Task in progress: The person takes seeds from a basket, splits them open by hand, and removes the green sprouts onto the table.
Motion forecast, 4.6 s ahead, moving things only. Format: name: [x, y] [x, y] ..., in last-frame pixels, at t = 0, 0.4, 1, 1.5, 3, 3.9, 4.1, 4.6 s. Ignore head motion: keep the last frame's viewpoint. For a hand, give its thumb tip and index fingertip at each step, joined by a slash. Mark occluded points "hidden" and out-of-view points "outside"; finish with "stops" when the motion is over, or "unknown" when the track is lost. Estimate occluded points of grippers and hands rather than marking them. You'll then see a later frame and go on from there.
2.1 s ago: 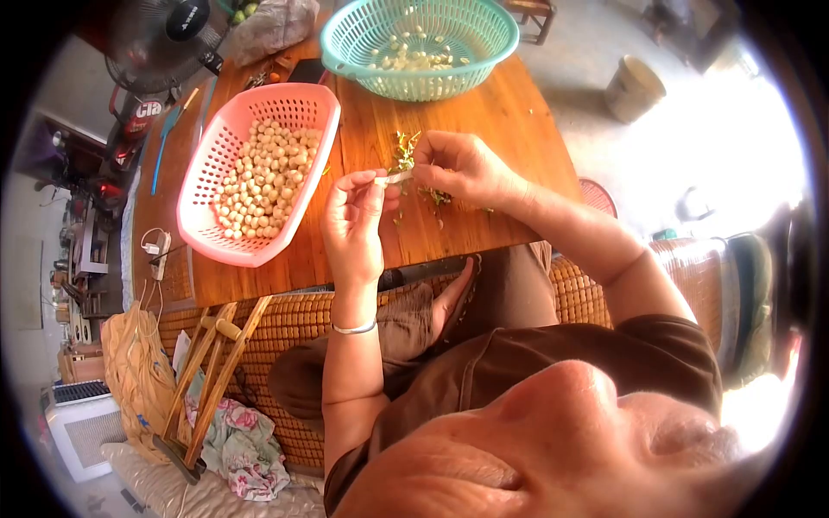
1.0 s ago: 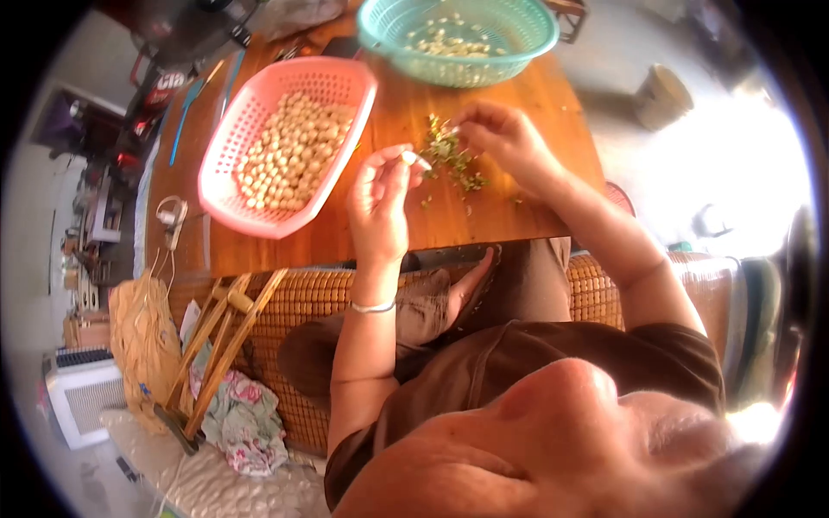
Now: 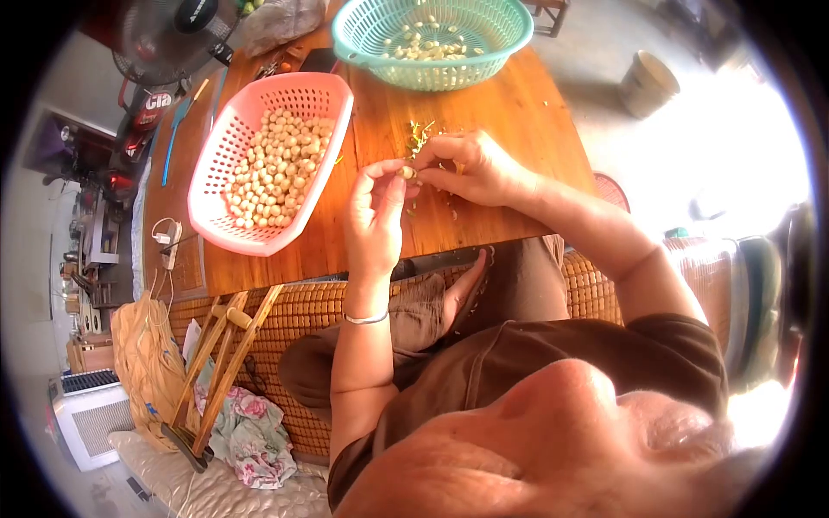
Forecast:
left hand: [403, 178]/[404, 163] [401, 178]/[402, 166] [403, 178]/[404, 170] [405, 178]/[404, 167] [403, 175]/[401, 169] [414, 179]/[411, 173] [417, 181]/[414, 173] [414, 192]/[413, 184]
right hand: [426, 176]/[424, 167] [431, 157]/[436, 148] [439, 139]/[435, 130] [436, 145]/[436, 138] [420, 170]/[415, 157] [427, 173]/[423, 165] [429, 174]/[426, 169] [428, 182]/[424, 178]

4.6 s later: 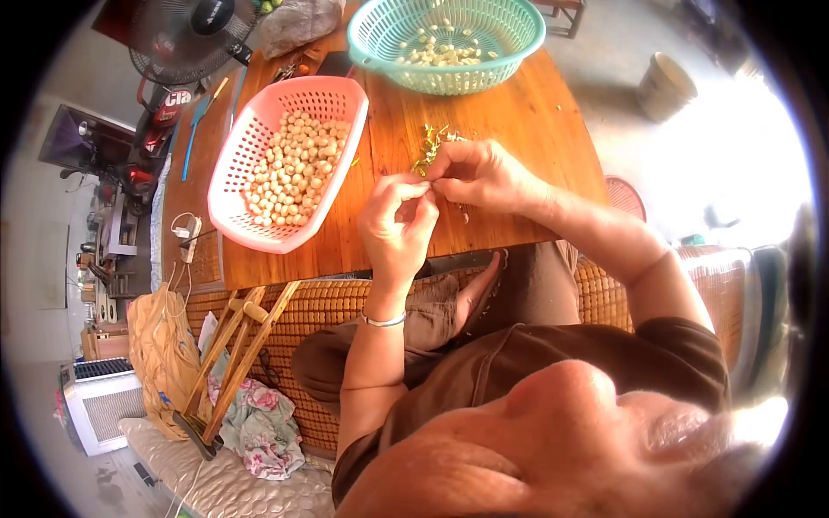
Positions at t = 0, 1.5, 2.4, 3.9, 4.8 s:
pale lotus seed: [431, 185] [417, 175] [409, 167] hidden hidden
left hand: [426, 195]/[424, 188] [414, 180]/[414, 166] [398, 177]/[400, 161] [265, 140]/[269, 136] [413, 157]/[407, 149]
right hand: [440, 186]/[436, 182] [432, 182]/[428, 168] [446, 142]/[446, 134] [461, 127]/[457, 132] [450, 141]/[448, 143]

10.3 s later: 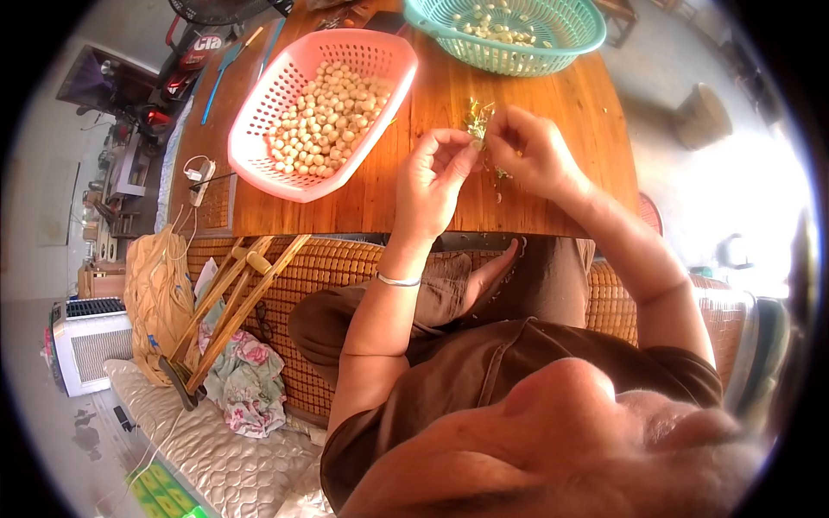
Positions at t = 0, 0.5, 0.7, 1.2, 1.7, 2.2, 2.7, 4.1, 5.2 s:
left hand: [476, 150]/[472, 140] [464, 144]/[468, 133] [464, 147]/[466, 134] [461, 143]/[461, 132] [458, 144]/[456, 132] [470, 151]/[468, 138] [473, 153]/[473, 142] stops
right hand: [493, 144]/[497, 137] [493, 133]/[495, 134] [494, 130]/[495, 132] [493, 125]/[494, 125] [501, 122]/[502, 117] [498, 126]/[505, 123] [498, 129]/[506, 119] [501, 124]/[496, 114] [487, 149]/[482, 139]

